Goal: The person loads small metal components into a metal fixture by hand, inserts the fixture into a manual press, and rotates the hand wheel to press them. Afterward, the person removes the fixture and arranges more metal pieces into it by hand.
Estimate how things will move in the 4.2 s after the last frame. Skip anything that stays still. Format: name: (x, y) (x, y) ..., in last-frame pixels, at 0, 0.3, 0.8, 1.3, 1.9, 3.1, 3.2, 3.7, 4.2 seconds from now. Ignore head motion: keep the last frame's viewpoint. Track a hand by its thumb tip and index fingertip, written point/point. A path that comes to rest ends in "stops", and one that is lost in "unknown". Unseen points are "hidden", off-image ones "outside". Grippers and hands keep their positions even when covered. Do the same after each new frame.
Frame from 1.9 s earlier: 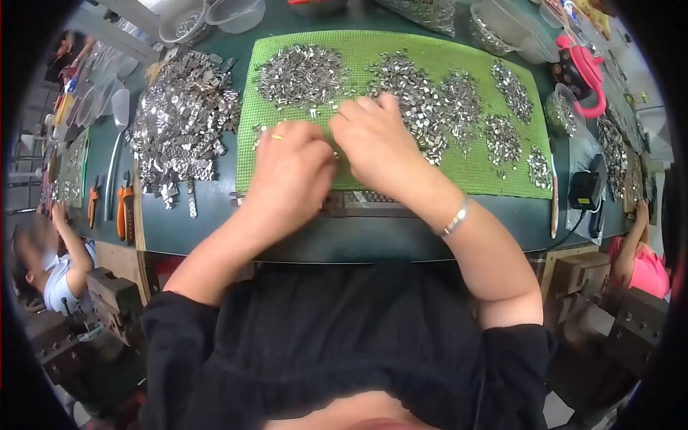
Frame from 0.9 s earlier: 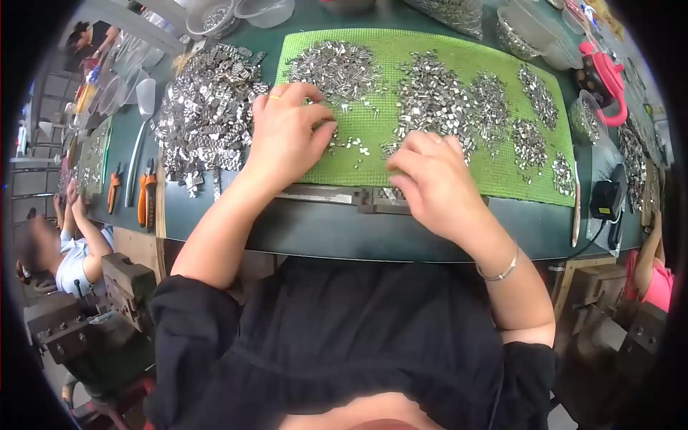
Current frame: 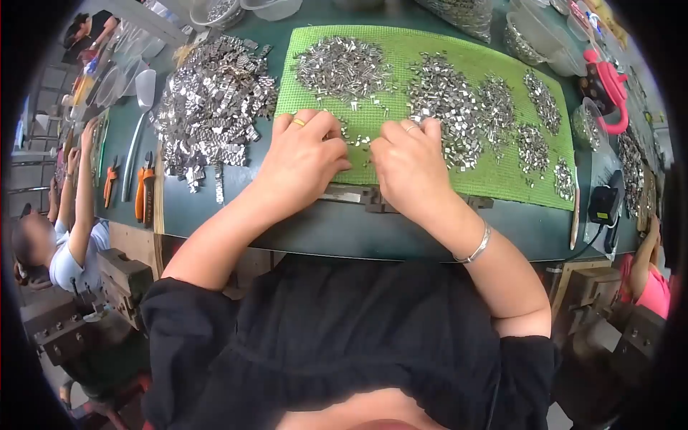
long metal fixture with hinged lid: (381, 203) (381, 203) (381, 203) (408, 203) (438, 209) (438, 209) (438, 209) (438, 209) (424, 205)
left hand: (342, 165)/(336, 158) (335, 165)/(337, 160) (407, 198)/(409, 195) (347, 163)/(357, 151) (337, 151)/(343, 145) (425, 201)/(428, 198) (419, 201)/(424, 197) (354, 146)/(352, 140) (348, 159)/(352, 154)
right hand: (380, 154)/(382, 160) (377, 154)/(378, 157) (438, 202)/(438, 198) (431, 199)/(437, 195) (376, 162)/(372, 164) (449, 201)/(451, 199) (446, 201)/(448, 200) (448, 204)/(442, 200) (450, 219)/(458, 197)

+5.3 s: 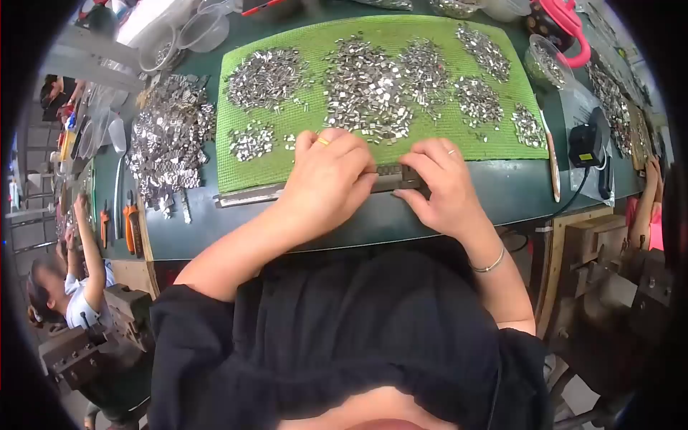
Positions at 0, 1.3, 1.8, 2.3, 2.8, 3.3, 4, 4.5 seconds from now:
left hand: (367, 178)/(365, 173) (464, 118)/(464, 115) (446, 142)/(449, 135) (375, 172)/(374, 163) (372, 179)/(372, 173) (425, 167)/(439, 127) (447, 165)/(446, 139) (443, 140)/(453, 131)
right hand: (399, 192)/(404, 162) (491, 157)/(490, 146) (475, 135)/(480, 137) (410, 173)/(411, 169) (397, 176)/(394, 171) (514, 125)/(515, 114) (515, 100)/(510, 98) (505, 150)/(504, 150)

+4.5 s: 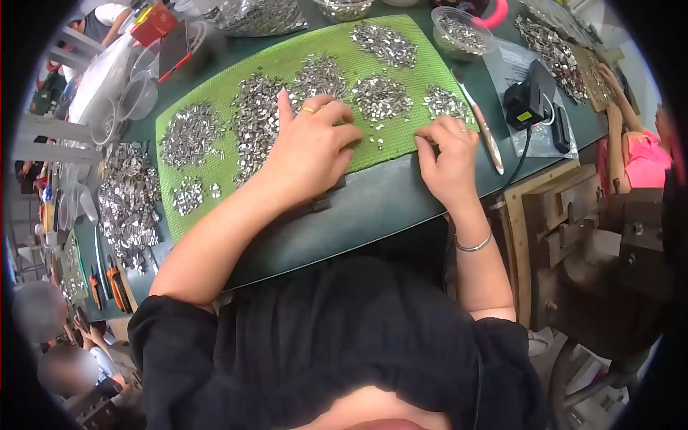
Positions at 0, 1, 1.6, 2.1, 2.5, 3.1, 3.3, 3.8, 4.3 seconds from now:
long metal fixture with hinged lid: (317, 202) (317, 202) (317, 202) (301, 205) (271, 213) stops
left hand: (345, 150)/(354, 139) (290, 194)/(284, 188) (281, 216)/(282, 206) (302, 218)/(291, 172) (252, 194)/(254, 186) (262, 192)/(260, 191) (272, 212)/(271, 189) (287, 183)/(287, 175) (281, 184)/(281, 175)
right hand: (420, 139)/(418, 140) (334, 193)/(328, 190) (310, 196)/(305, 190) (319, 209)/(311, 185) (305, 173)/(302, 172) (299, 180)/(299, 182) (301, 184)/(301, 182) (305, 173)/(309, 173) (295, 201)/(293, 193)

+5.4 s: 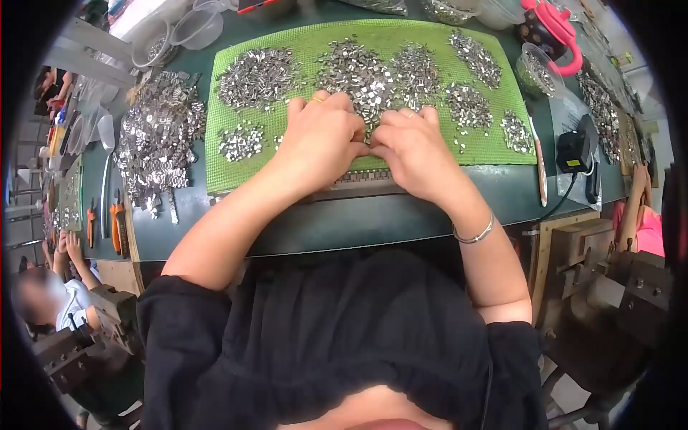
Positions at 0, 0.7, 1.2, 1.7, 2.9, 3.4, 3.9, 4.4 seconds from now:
long metal fixture with hinged lid: (358, 184) (364, 186) (376, 186) (376, 186) (376, 186) (376, 186) (366, 184) (361, 189)
left hand: (359, 150)/(352, 142) (357, 175)/(357, 169) (361, 170)/(365, 137) (359, 139)/(357, 134) (350, 143)/(355, 138) (332, 167)/(334, 156) (340, 186)/(340, 179) (337, 181)/(339, 177)
right hand: (379, 148)/(384, 153) (384, 198)/(381, 175) (393, 148)/(386, 138) (390, 145)/(392, 143) (388, 163)/(377, 154) (371, 149)/(375, 149) (396, 180)/(392, 165) (379, 199)/(371, 173)

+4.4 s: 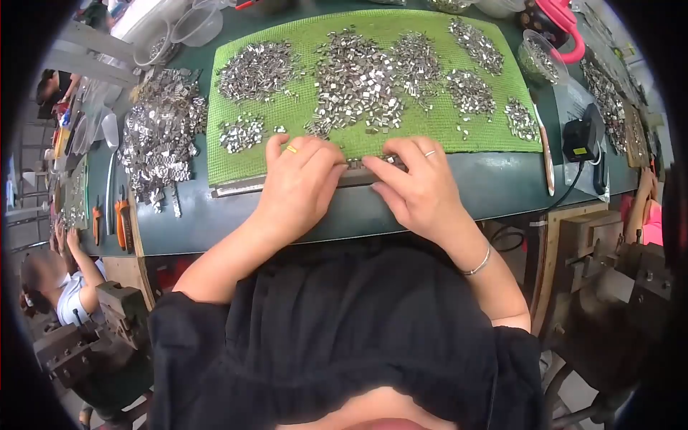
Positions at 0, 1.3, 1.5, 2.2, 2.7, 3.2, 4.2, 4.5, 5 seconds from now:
long metal fixture with hinged lid: (358, 173) (357, 174) (357, 174) (357, 174) (357, 174) (368, 172) (358, 176) (364, 183) (413, 174)
left hand: (337, 169)/(338, 164) (326, 169)/(328, 157) (331, 171)/(335, 140) (345, 159)/(337, 146) (359, 132)/(354, 131) (340, 163)/(342, 161) (238, 197)/(217, 184) (283, 227)/(268, 199) (385, 186)/(382, 161)
right hand: (380, 186)/(370, 160) (377, 138)/(376, 130) (371, 138)/(373, 137) (403, 151)/(403, 146) (395, 161)/(397, 148) (402, 159)/(402, 150) (437, 166)/(434, 152) (435, 166)/(437, 154) (419, 172)/(427, 166)

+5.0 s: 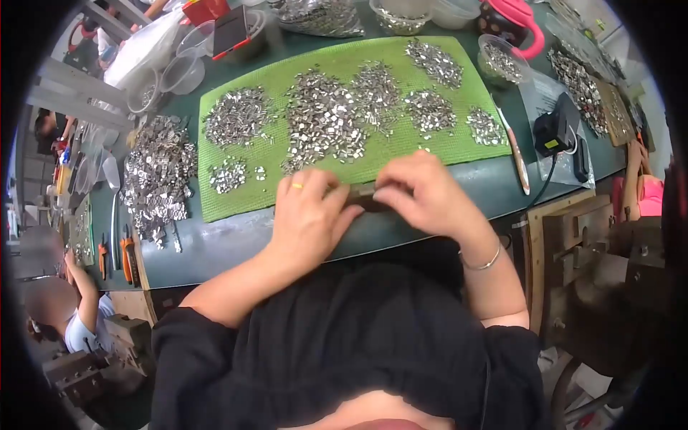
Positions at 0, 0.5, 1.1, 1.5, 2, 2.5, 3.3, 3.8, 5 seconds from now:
long metal fixture with hinged lid: (361, 198) (375, 198) (375, 198) (375, 198) (375, 198) (375, 198) (356, 198) (375, 198) (345, 197)
left hand: (353, 210)/(347, 189) (372, 156)/(371, 132) (384, 173)/(386, 141) (370, 175)/(373, 169) (369, 169)/(369, 162) (360, 162)/(359, 154) (352, 198)/(353, 193) (358, 204)/(357, 192) (343, 200)/(343, 195)
right hand: (380, 195)/(386, 188) (387, 135)/(394, 138) (397, 138)/(397, 140) (404, 151)/(404, 153) (402, 150)/(399, 155) (370, 192)/(369, 189) (378, 217)/(376, 179) (382, 216)/(381, 180) (459, 88)/(449, 82)

